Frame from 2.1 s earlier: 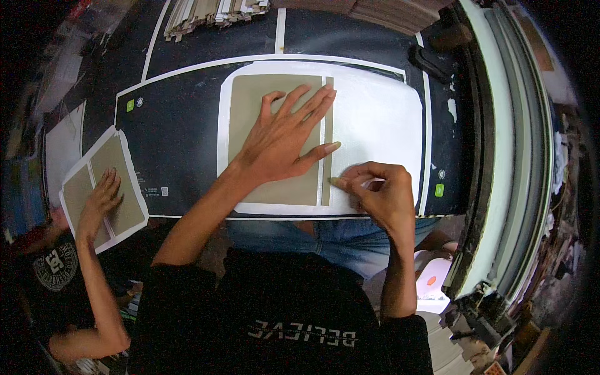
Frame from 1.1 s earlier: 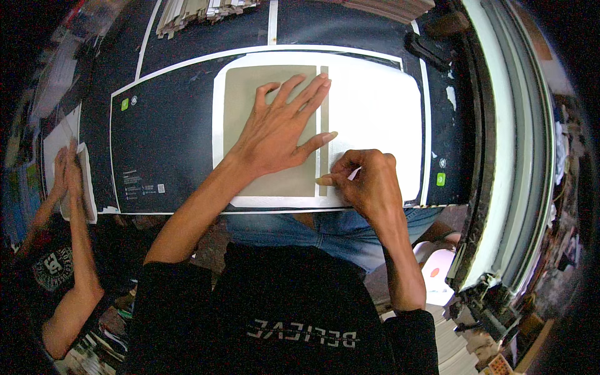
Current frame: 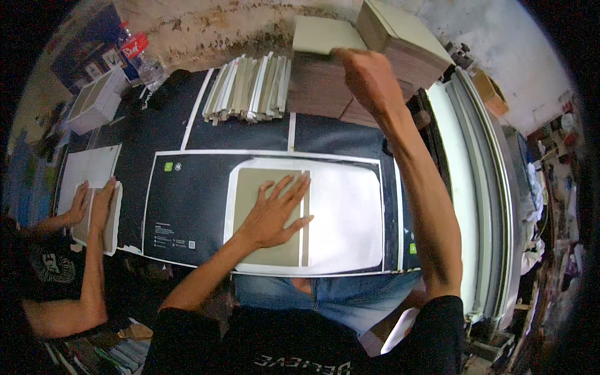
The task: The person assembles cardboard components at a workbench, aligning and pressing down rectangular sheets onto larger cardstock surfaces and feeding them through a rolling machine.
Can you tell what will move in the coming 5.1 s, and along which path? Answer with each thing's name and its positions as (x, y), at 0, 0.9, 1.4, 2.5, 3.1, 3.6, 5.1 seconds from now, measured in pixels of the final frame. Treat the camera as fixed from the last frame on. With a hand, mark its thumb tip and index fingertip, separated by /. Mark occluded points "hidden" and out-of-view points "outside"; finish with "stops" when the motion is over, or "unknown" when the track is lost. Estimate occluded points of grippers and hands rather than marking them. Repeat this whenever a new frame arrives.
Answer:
grey rectangular cardboard panel: (328, 36) (344, 215) stops
left hand: (308, 218)/(307, 182) (314, 256)/(313, 210) (313, 261)/(312, 214) (320, 241)/(321, 188) (320, 237)/(321, 185) (319, 237)/(323, 187) (314, 217)/(312, 181)
right hand: (350, 62)/(336, 45) (373, 245)/(380, 244) (371, 248)/(381, 245) (373, 249)/(385, 246) (330, 256)/(349, 202) (329, 256)/(350, 204) (305, 262)/(324, 208)

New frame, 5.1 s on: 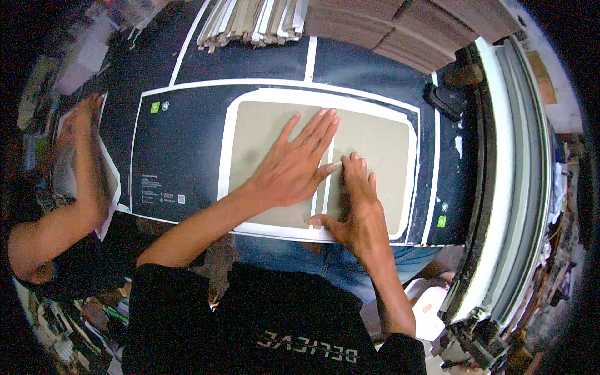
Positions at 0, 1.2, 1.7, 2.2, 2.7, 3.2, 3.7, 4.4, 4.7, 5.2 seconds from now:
white cover sheet with attached grey board: (319, 164) (308, 178) (309, 176) stops
narrow cardboard spine strip: (323, 169) (301, 178) (303, 177) (303, 178) (303, 177) stops
grey rectangular cardboard panel: (368, 172) (344, 185) stops
left hand: (335, 166)/(337, 121) (371, 157)/(389, 124) (380, 128)/(390, 126) (374, 158)/(386, 135) (368, 171)/(378, 143) (366, 162)/(385, 134) (386, 126)/(408, 118) (372, 151)/(395, 130) (371, 153)/(393, 130) (369, 149)/(385, 128)
right hand: (318, 220)/(349, 157) (384, 152)/(397, 132) (399, 138)/(401, 133) (399, 136)/(399, 131) (406, 140)/(407, 123) (406, 143)/(409, 125) (399, 141)/(400, 134) (404, 141)/(404, 130) (410, 155)/(425, 132) (388, 160)/(426, 123)

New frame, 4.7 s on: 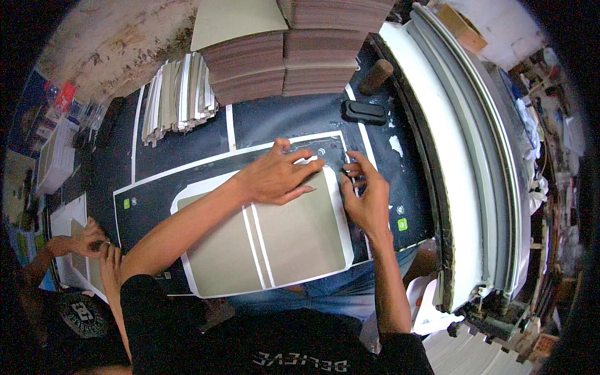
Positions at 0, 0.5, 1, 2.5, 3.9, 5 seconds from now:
white cover sheet with attached grey board: (258, 231) (257, 230) (257, 229) (258, 232) (257, 231) (286, 229)
narrow cardboard spine strip: (256, 232) (255, 232) (256, 231) (255, 232) (259, 233) (301, 234)
grey rectangular cardboard panel: (298, 227) (298, 227) (299, 226) (300, 227) (300, 224) (332, 226)
left hand: (310, 191)/(322, 163) (307, 188)/(314, 163) (305, 175)/(318, 145) (306, 186)/(321, 166) (297, 221)/(295, 187) (240, 206)/(214, 185)
right hand: (346, 179)/(352, 151) (327, 191)/(345, 146) (329, 186)/(346, 150) (328, 192)/(355, 146) (313, 200)/(327, 150) (283, 229)/(288, 186)

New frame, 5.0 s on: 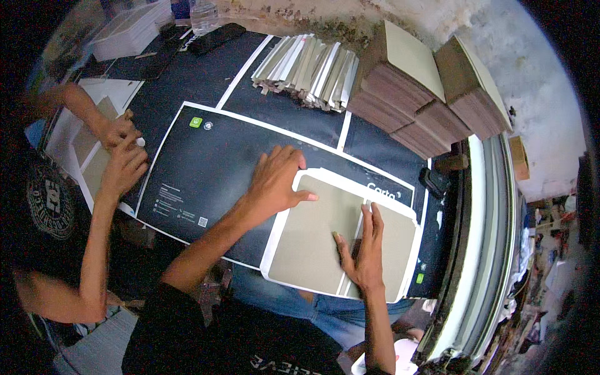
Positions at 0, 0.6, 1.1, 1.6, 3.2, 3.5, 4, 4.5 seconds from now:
left hand: (312, 197)/(301, 165) (307, 191)/(302, 166) (296, 175)/(296, 149) (295, 172)/(288, 146) (293, 176)/(285, 141) stops
right hand: (338, 237)/(366, 205) (318, 183)/(315, 165) (314, 177)/(312, 169) (313, 176)/(312, 169) (314, 186)/(308, 173) (311, 182)/(307, 172) (316, 204)/(307, 180) (317, 202)/(314, 166)

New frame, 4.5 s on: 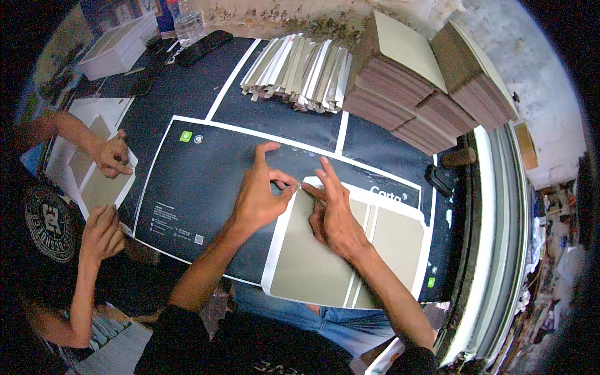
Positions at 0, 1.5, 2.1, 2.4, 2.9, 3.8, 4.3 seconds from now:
white cover sheet with attached grey board: (349, 246) (356, 249) (356, 250) (356, 249) (356, 249) (352, 248) (316, 240)
narrow cardboard spine strip: (363, 255) (364, 252) (363, 253) (362, 253) (363, 252) (360, 253) (318, 243)
grey rectangular cardboard panel: (396, 260) (398, 254) (397, 253) (396, 253) (397, 253) (395, 256) (342, 279)
left hand: (292, 186)/(276, 147) (304, 258)/(296, 217) (304, 260)/(294, 207) (306, 249)/(294, 197) (308, 242)/(292, 199) (269, 289)/(277, 284) (257, 199)/(241, 175)
right hand: (318, 210)/(312, 173) (310, 215)/(304, 169) (306, 221)/(306, 175) (306, 216)/(307, 171) (309, 218)/(310, 172) (337, 238)/(355, 187) (326, 220)/(372, 163)

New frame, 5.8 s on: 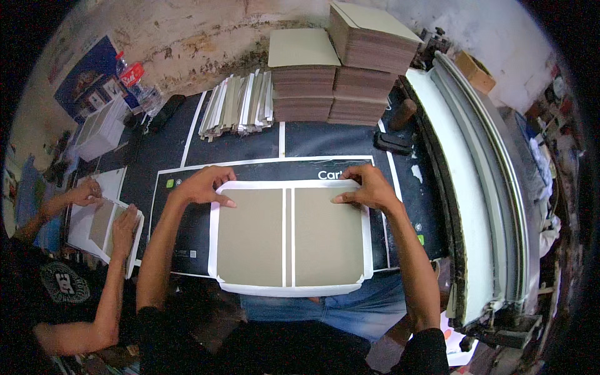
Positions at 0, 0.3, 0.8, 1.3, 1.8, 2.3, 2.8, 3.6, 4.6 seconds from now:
left hand: (233, 208)/(231, 187) (277, 193)/(276, 166) (349, 194)/(351, 187) (349, 188)/(346, 185) (349, 196)/(357, 178) (347, 193)/(362, 173) (349, 224)/(354, 185) (352, 194)/(369, 170) (347, 221)/(361, 181)
right hand: (339, 201)/(343, 182) (343, 204)/(347, 178) (355, 205)/(361, 184) (360, 191)/(361, 188) (363, 196)/(362, 190) (359, 198)/(359, 195) (363, 196)/(360, 192) (362, 201)/(363, 195) (366, 199)/(365, 193)

